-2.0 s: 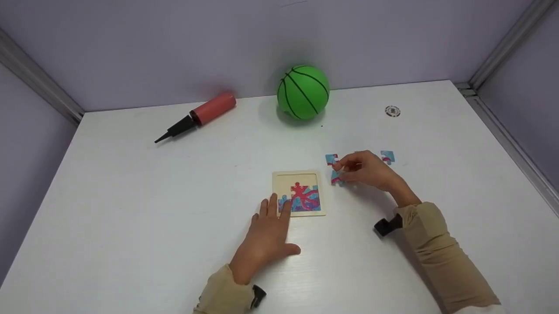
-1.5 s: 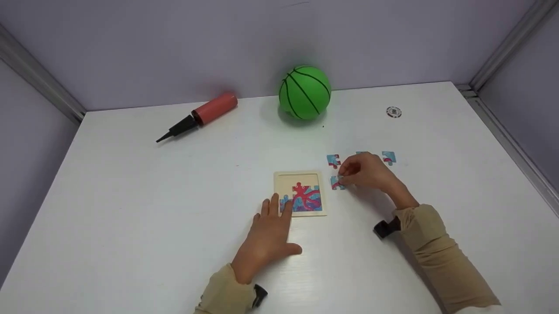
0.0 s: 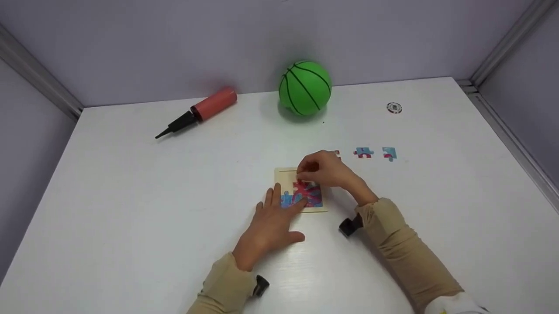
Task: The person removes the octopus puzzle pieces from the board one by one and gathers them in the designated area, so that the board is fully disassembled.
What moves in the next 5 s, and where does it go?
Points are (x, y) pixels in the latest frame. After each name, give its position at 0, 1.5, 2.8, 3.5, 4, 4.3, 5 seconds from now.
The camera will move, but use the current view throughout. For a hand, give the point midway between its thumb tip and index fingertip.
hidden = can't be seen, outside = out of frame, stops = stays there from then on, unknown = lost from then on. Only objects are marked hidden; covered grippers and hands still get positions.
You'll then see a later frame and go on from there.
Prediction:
mostly red puzzle piece: (301, 187) (301, 188) (318, 185) (363, 174) (368, 178) stops
right hand: (299, 175) (299, 178) (318, 172) (359, 163) (364, 167) (365, 166) (362, 162)

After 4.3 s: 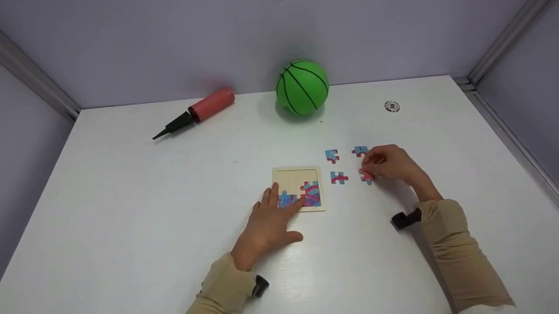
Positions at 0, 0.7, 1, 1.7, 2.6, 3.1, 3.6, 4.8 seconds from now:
blue and red puzzle piece: (312, 187) (312, 187) (312, 187) (310, 188) (310, 189) (310, 188) (310, 185) (382, 171)
right hand: (363, 165) (360, 161) (343, 161) (304, 177) (305, 182) (306, 184) (308, 179) (380, 167)

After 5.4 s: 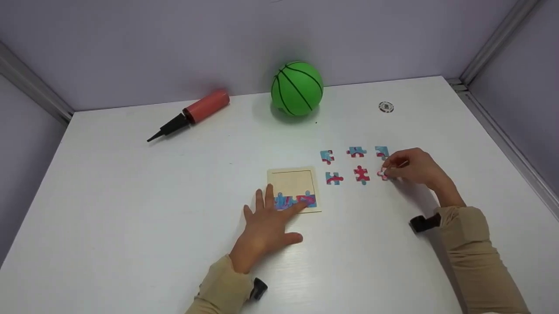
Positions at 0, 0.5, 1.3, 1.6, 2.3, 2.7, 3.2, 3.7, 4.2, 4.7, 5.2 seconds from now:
blue corner puzzle piece: (280, 202) (280, 202) (280, 202) (280, 202) (280, 202) (280, 202) (280, 203) (280, 203) (280, 204) (279, 198) (288, 183)
right hand: (384, 169) (383, 169) (377, 161) (351, 163) (289, 185) (279, 188) (279, 192) (280, 192) (279, 192) (279, 190) (287, 176)

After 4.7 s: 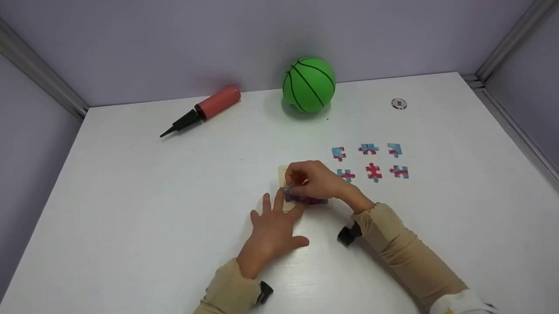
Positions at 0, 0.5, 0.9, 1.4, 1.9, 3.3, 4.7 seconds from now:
blue corner puzzle piece: (291, 194) (299, 180) (321, 183) (350, 188) (351, 197) (350, 197) hidden
left hand: (307, 220) (308, 219) (307, 218) (307, 219) (307, 219) (322, 214) (319, 220)
right hand: (291, 186) (298, 172) (319, 176) (348, 180) (349, 188) (347, 187) (299, 194)

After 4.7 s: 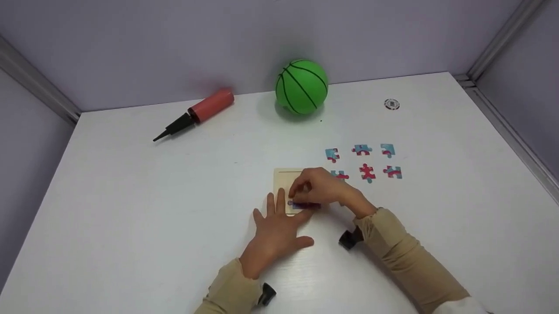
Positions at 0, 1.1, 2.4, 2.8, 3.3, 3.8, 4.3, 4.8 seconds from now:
blue and purple edge puzzle piece: (299, 205) (298, 205) (333, 194) (361, 192) (375, 196) (374, 195) (374, 196) (378, 198)
right hand: (294, 196) (295, 196) (331, 187) (359, 187) (375, 189) (375, 190) (373, 188) (339, 183)

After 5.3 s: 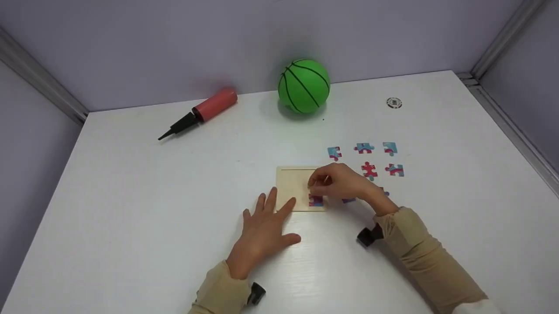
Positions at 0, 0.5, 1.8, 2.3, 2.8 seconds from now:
purple and pink corner puzzle piece: (315, 201) (316, 199) (332, 185) (382, 184) (404, 193)
right hand: (312, 189) (314, 189) (334, 177) (377, 174) (398, 181)

